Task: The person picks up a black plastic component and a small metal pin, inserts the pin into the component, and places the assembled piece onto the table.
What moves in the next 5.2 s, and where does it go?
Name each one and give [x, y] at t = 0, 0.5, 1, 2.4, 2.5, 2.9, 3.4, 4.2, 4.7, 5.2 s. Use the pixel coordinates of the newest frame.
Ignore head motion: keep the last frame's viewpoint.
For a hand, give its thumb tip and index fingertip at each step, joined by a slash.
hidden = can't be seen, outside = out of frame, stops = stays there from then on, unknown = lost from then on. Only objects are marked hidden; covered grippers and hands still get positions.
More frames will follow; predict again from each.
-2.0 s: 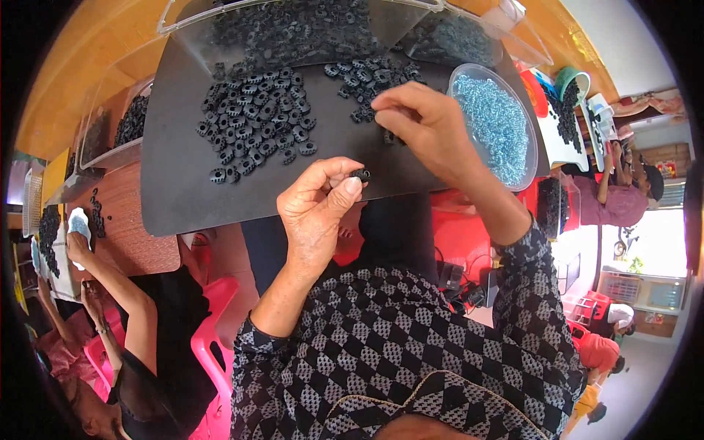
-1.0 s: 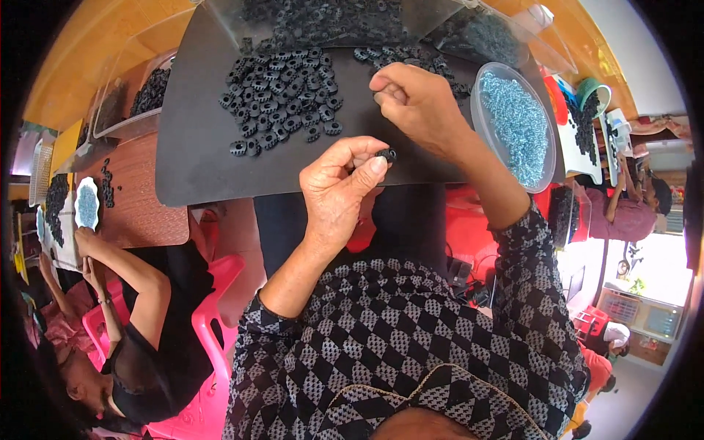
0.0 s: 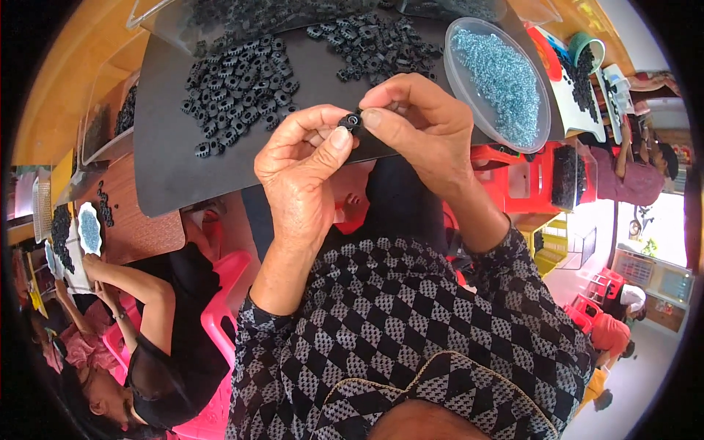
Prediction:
black plastic clip half: [350, 122] [353, 133] [347, 135] [347, 138] [345, 139] [347, 144] [343, 148] [349, 142] [345, 148] [344, 142]
black plastic clip half: [359, 112] [357, 119] [355, 124] [359, 132] [358, 134] [359, 139] [353, 145] [360, 138] [356, 144] [353, 139]
left hand: [347, 129]/[340, 109] [350, 140]/[345, 121] [344, 141]/[339, 124] [347, 144]/[348, 129] [348, 144]/[350, 129] [349, 151]/[349, 133] [345, 149]/[346, 140] [349, 145]/[350, 134] [350, 152]/[350, 140] [344, 144]/[348, 136]
right hand: [369, 116]/[369, 105] [369, 122]/[365, 108] [367, 127]/[366, 125] [369, 133]/[373, 126] [367, 137]/[372, 129] [369, 142]/[373, 138] [363, 167]/[368, 156] [372, 156]/[379, 146] [365, 164]/[374, 154] [358, 163]/[367, 151]

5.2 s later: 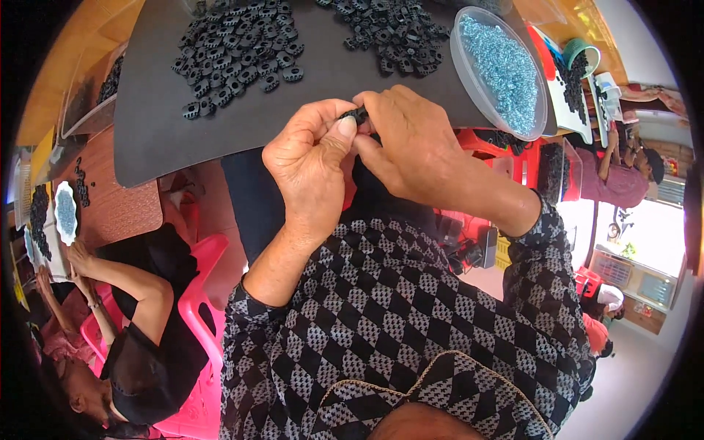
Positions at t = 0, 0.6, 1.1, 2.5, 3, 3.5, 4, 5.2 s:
black plastic clip half: hidden hidden hidden hidden hidden [363, 66] [349, 83] [356, 112]
left hand: [351, 118]/[356, 109] [346, 109]/[352, 97] [352, 109]/[362, 106] [328, 64]/[339, 42] [382, 74]/[388, 56] [362, 74]/[359, 67] [346, 85]/[347, 69] [353, 112]/[350, 100]
right hand: [363, 141]/[375, 128] [355, 125]/[351, 90] [371, 125]/[369, 97] outside outside outside outside [483, 74]/[481, 65]

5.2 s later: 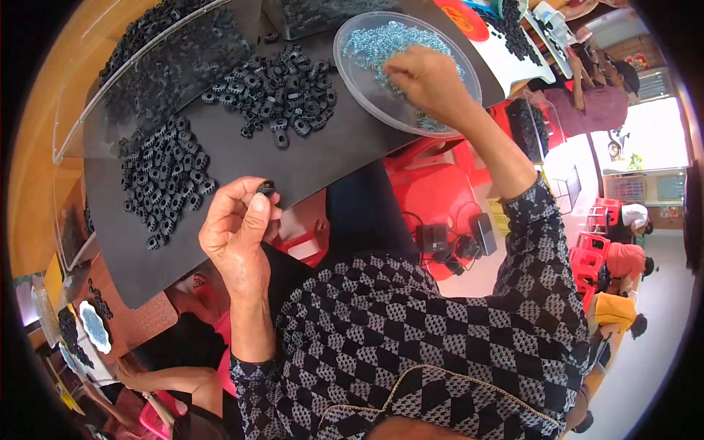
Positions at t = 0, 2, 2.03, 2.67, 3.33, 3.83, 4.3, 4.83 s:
black plastic clip half: [266, 189] [264, 190] [261, 191] [263, 188] [259, 183] [251, 177] [255, 180] [265, 190]
black plastic clip half: hidden hidden hidden hidden hidden [250, 165] [260, 172] [274, 179]
left hand: [262, 193]/[258, 180] [263, 194]/[261, 178] [260, 194]/[259, 179] [258, 193]/[255, 178] [251, 188]/[251, 172] [245, 182]/[247, 167] [251, 187]/[251, 169] [262, 194]/[262, 176]
right hand: [394, 76]/[388, 68] [273, 162]/[282, 160] [272, 150]/[279, 145] [271, 129]/[262, 124] [263, 131]/[254, 124] [259, 159]/[251, 153] [270, 165]/[262, 157] [284, 179]/[279, 172]

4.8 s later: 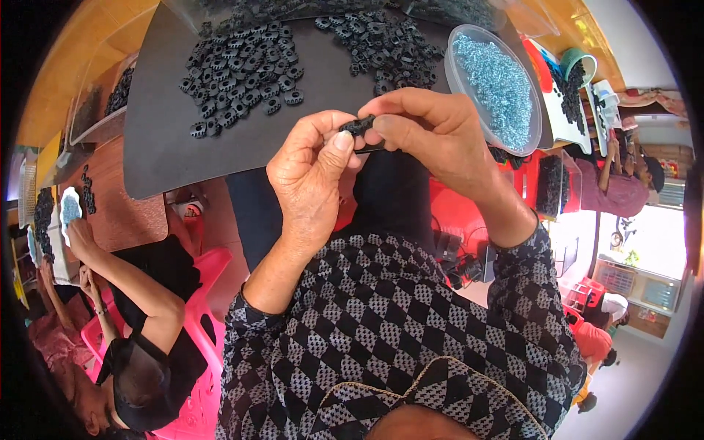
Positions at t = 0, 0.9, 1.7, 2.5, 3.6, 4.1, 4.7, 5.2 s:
black plastic clip half: [352, 129] [355, 136] [354, 143] [354, 132] [352, 122] [357, 123] [369, 130] [466, 67]
black plastic clip half: [366, 122] [369, 138] [366, 142] [364, 129] [356, 111] [361, 120] [373, 128] [470, 64]
left hand: [350, 131]/[352, 115] [353, 141]/[355, 125] [354, 146]/[356, 132] [355, 136]/[358, 124] [340, 121]/[354, 127] [343, 122]/[354, 121] [359, 127]/[366, 129] [374, 96]/[370, 82]
right hand: [379, 125]/[371, 119] [380, 138]/[384, 135] [376, 146]/[380, 138] [374, 135]/[375, 125] [358, 140]/[362, 98] [361, 136]/[361, 105] [374, 141]/[376, 112] [458, 86]/[472, 54]

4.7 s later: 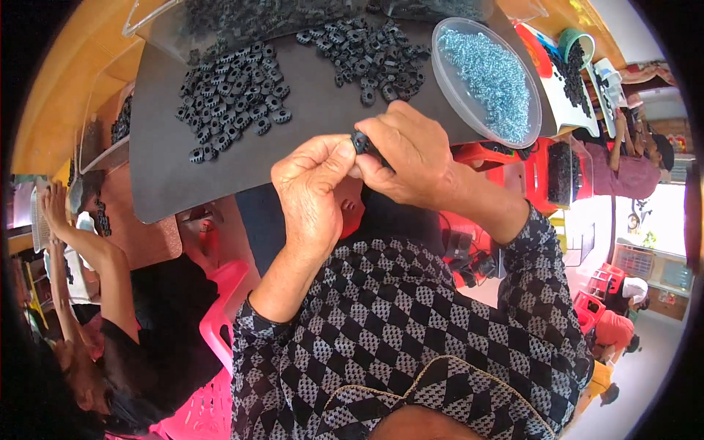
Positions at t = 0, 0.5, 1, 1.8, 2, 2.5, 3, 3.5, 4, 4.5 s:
black plastic clip half: [360, 143] [449, 68] outside hidden hidden hidden hidden hidden hidden hidden
black plastic clip half: [363, 141] [453, 64] outside hidden hidden hidden hidden hidden hidden hidden
black plastic clip half: hidden hidden hidden [337, 127] [333, 131] [332, 140] [326, 145] [327, 147] stops
black plastic clip half: hidden hidden hidden hidden hidden hidden [339, 84] [331, 96] stops
left hand: [349, 142]/[357, 141] [364, 106]/[358, 93] [357, 127]/[355, 109] [340, 133]/[331, 108] [335, 133]/[328, 112] [336, 143]/[339, 133] [326, 150]/[324, 137] stops
right hand: [368, 152]/[363, 125] [444, 87]/[454, 53] outside [380, 126]/[376, 111] [350, 147]/[352, 128] [355, 138]/[346, 127] [355, 89]/[348, 78] [406, 70]/[401, 60] [477, 84]/[477, 79] [469, 79]/[466, 77]

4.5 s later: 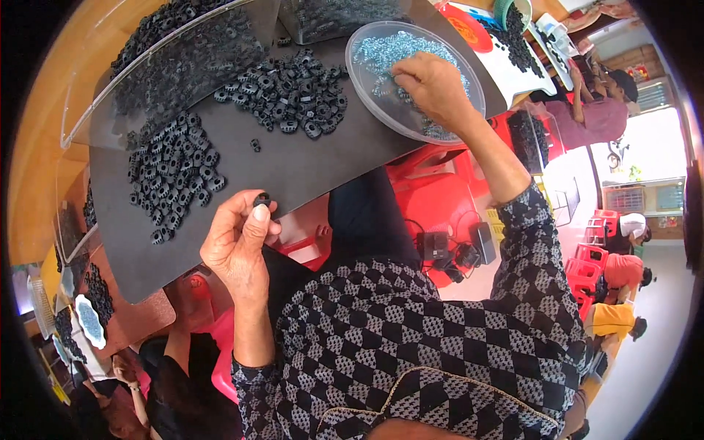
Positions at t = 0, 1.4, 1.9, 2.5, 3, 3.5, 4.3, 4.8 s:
black plastic clip half: [255, 144] [255, 144] [255, 144] hidden hidden [271, 185] [274, 198] [276, 201]
left hand: [262, 204]/[257, 192] [266, 199]/[266, 183] [263, 202]/[264, 185] [267, 203]/[264, 187] [261, 208]/[257, 192] [263, 203]/[263, 188] [272, 207]/[271, 193] [281, 208]/[276, 194]
right hand: [398, 79]/[395, 77] [285, 177]/[278, 168] [279, 200]/[259, 191] [261, 139]/[259, 130] [274, 147]/[263, 137] [282, 178]/[271, 167] [288, 193]/[274, 181] [293, 198]/[278, 190]

